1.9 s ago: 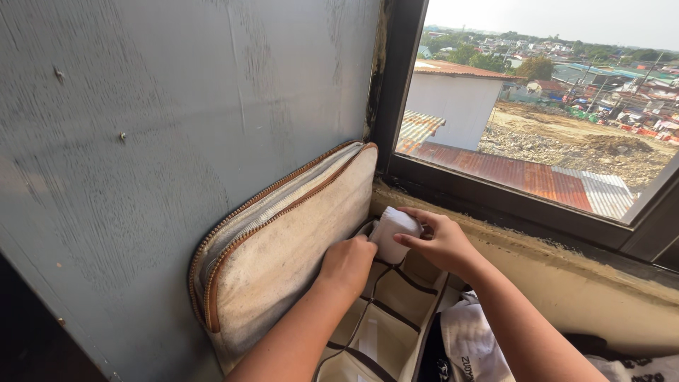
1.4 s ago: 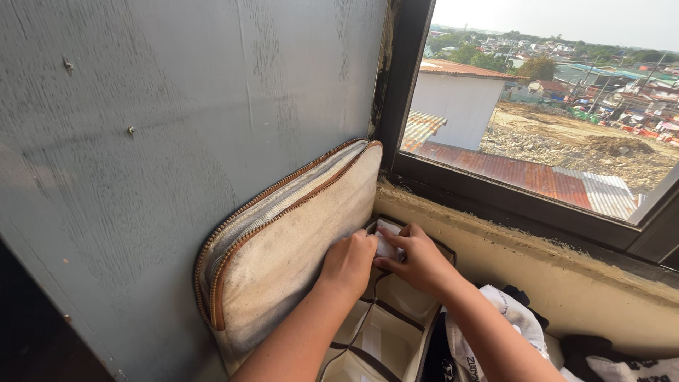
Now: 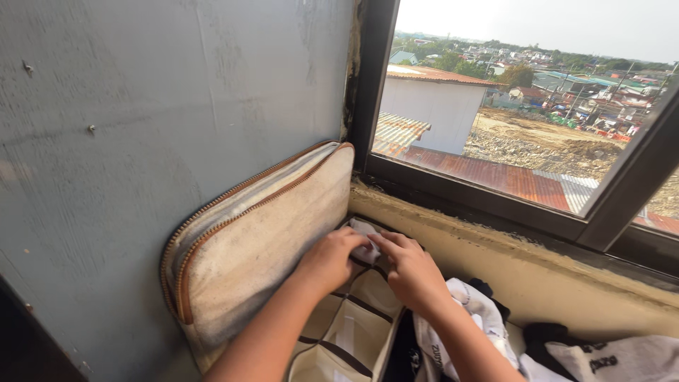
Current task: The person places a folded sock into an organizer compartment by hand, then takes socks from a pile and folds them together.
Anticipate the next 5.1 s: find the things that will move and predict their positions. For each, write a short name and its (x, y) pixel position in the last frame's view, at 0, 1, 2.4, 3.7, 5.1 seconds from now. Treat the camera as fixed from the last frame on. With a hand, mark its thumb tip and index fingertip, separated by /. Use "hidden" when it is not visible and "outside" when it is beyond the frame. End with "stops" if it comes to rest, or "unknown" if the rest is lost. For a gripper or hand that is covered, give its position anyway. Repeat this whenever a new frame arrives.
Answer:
white sock with black lettering: (451, 329) (494, 334) outside outside outside
white and grey patterned sock: hidden (432, 357) (484, 326) (470, 328) (470, 328)
left hand: (347, 260)/(368, 246) (504, 308)/(507, 295) (540, 358)/(513, 327) outside outside
right hand: (397, 267)/(371, 236) outside/(531, 375) outside outside outside

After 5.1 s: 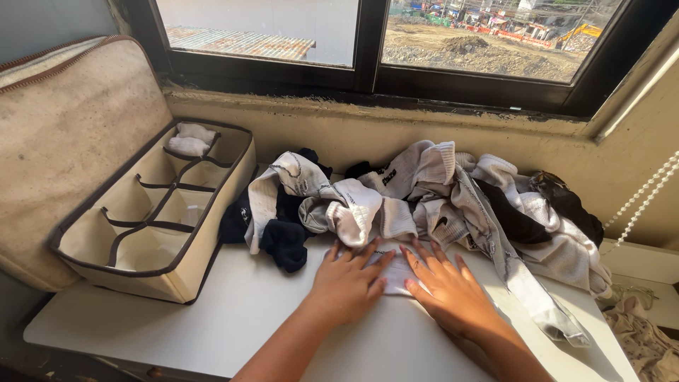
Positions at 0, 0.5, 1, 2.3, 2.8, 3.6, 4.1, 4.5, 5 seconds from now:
white sock with black lettering: (396, 274) (377, 265) (364, 269) (364, 269) (385, 267) (398, 271) (381, 267) (383, 225) (383, 225)
white sock with black lettering: (355, 210) (355, 210) (345, 206) (352, 205) (356, 208) (356, 208) (344, 203) (346, 204) (382, 197)
left hand: (380, 280)/(387, 251) (339, 249)/(320, 250) (346, 239)/(339, 238) (365, 240)/(356, 243) (345, 241)/(330, 261) (389, 273)/(387, 238) (333, 242)/(334, 239) (340, 247)/(336, 235) (322, 219)/(316, 205)
right hand: (409, 286)/(405, 248) (396, 260)/(397, 237) (363, 244)/(361, 239) (377, 236)/(369, 229) (407, 282)/(395, 256) (405, 280)/(403, 247) (405, 275)/(403, 240) (352, 220)/(371, 198) (401, 204)/(380, 198)

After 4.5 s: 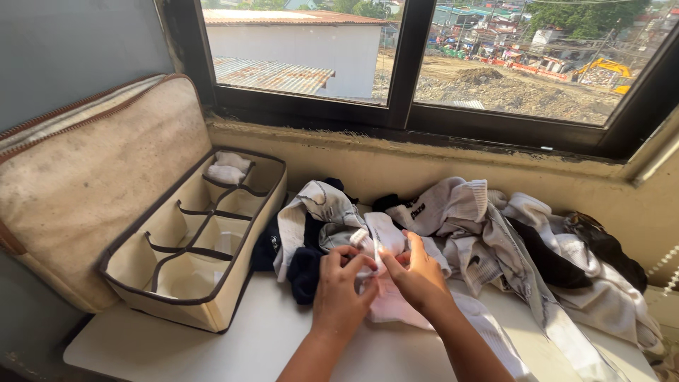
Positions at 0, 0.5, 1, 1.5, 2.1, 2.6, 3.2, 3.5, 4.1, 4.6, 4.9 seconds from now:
white sock with black lettering: (380, 239) (415, 233) (445, 276) (416, 264) (432, 256) (434, 266) (431, 280) (430, 290) (424, 295) (411, 290) (416, 293)
left hand: (375, 284)/(371, 271) (357, 254)/(351, 240) (446, 306)/(448, 252) (377, 223)/(363, 220) (376, 232)/(383, 226) (365, 246)/(381, 243) (379, 249)/(373, 251) (377, 268)/(368, 260) (361, 302)/(368, 283) (463, 300)/(481, 283) (460, 305)/(479, 288)
right hand: (385, 255)/(403, 233) (436, 240)/(413, 234) (459, 258)/(441, 257) (452, 287)/(439, 271) (491, 246)/(491, 249) (483, 253)/(487, 255) (484, 257)/(480, 255) (474, 270)/(470, 268) (457, 289)/(453, 281) (476, 300)/(468, 279) (496, 331)/(482, 299)

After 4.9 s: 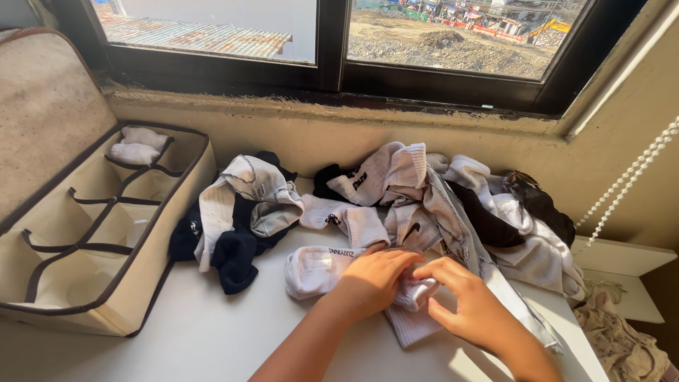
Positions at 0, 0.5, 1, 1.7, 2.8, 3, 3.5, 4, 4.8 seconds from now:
white sock with black lettering: (350, 271) (402, 289) (395, 279) (395, 281) (374, 252) (369, 255) (376, 258) (389, 269) (390, 271)
left hand: (397, 278)/(416, 260) (406, 276)/(422, 260) (383, 270)/(397, 267) (376, 269)/(398, 262) (381, 240)/(380, 254) (369, 229)/(369, 248) (368, 230)/(366, 214) (386, 244)/(378, 239) (378, 245)/(382, 229)
right hand: (429, 304)/(416, 272) (458, 336)/(442, 329) (431, 301)/(442, 262) (415, 297)/(426, 278) (388, 249)/(396, 213) (376, 251)/(377, 248) (402, 250)/(392, 231) (403, 243)/(411, 206) (398, 248)/(407, 216)

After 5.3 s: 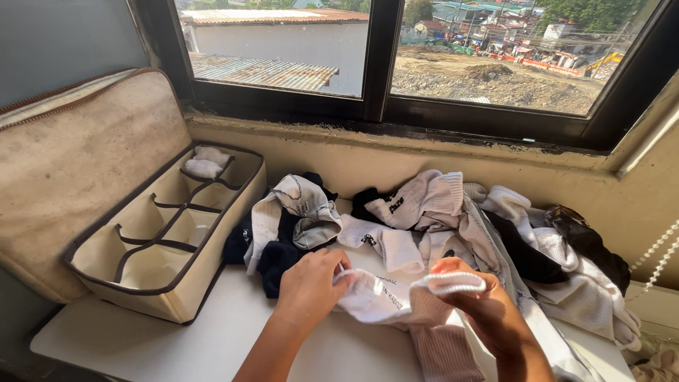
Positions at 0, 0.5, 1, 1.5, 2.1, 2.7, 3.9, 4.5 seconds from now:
white sock with black lettering: (437, 345) (437, 345) (437, 345) (437, 345) (437, 345) (437, 345) (403, 317) (396, 312)
white sock with black lettering: (403, 297) (394, 309) (406, 298) (411, 308) (415, 305) (408, 299) stops
left hand: (354, 280)/(346, 268) (331, 269)/(319, 264) (334, 265)/(321, 268) (394, 289)/(404, 279) (414, 290)/(386, 280) (394, 273)/(376, 271) (399, 289)/(399, 280) (384, 298)/(394, 285)
right hand: (447, 290)/(439, 280) (440, 358)/(425, 330) (424, 293)/(418, 276) (416, 303)/(423, 279) (434, 279)/(418, 275) (443, 318)/(448, 326) (410, 312)/(426, 305) (418, 348)/(405, 321)

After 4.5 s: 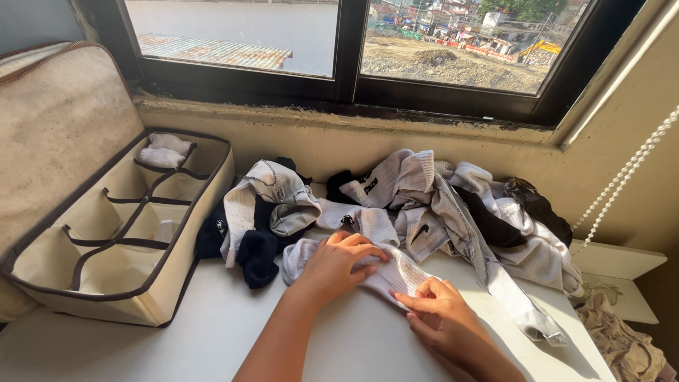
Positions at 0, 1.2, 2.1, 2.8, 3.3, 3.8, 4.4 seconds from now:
white sock with black lettering: (390, 284) (368, 277) (355, 214) (352, 207) (349, 240) (343, 215) (357, 218)
white sock with black lettering: (395, 273) (375, 286) (374, 270) (391, 281) (383, 284) (380, 291) (380, 291)
left hand: (374, 274)/(382, 261) (366, 246)/(361, 230) (363, 224)/(362, 215) (377, 254)/(373, 223) (369, 242)/(361, 229) (359, 226)/(364, 219) (368, 236)/(376, 222)
right hand: (408, 317)/(394, 294) (384, 252)/(377, 234) (389, 231)/(385, 225) (401, 242)/(400, 239) (395, 250)/(387, 241) (400, 235)/(380, 252) (379, 241)/(385, 232)

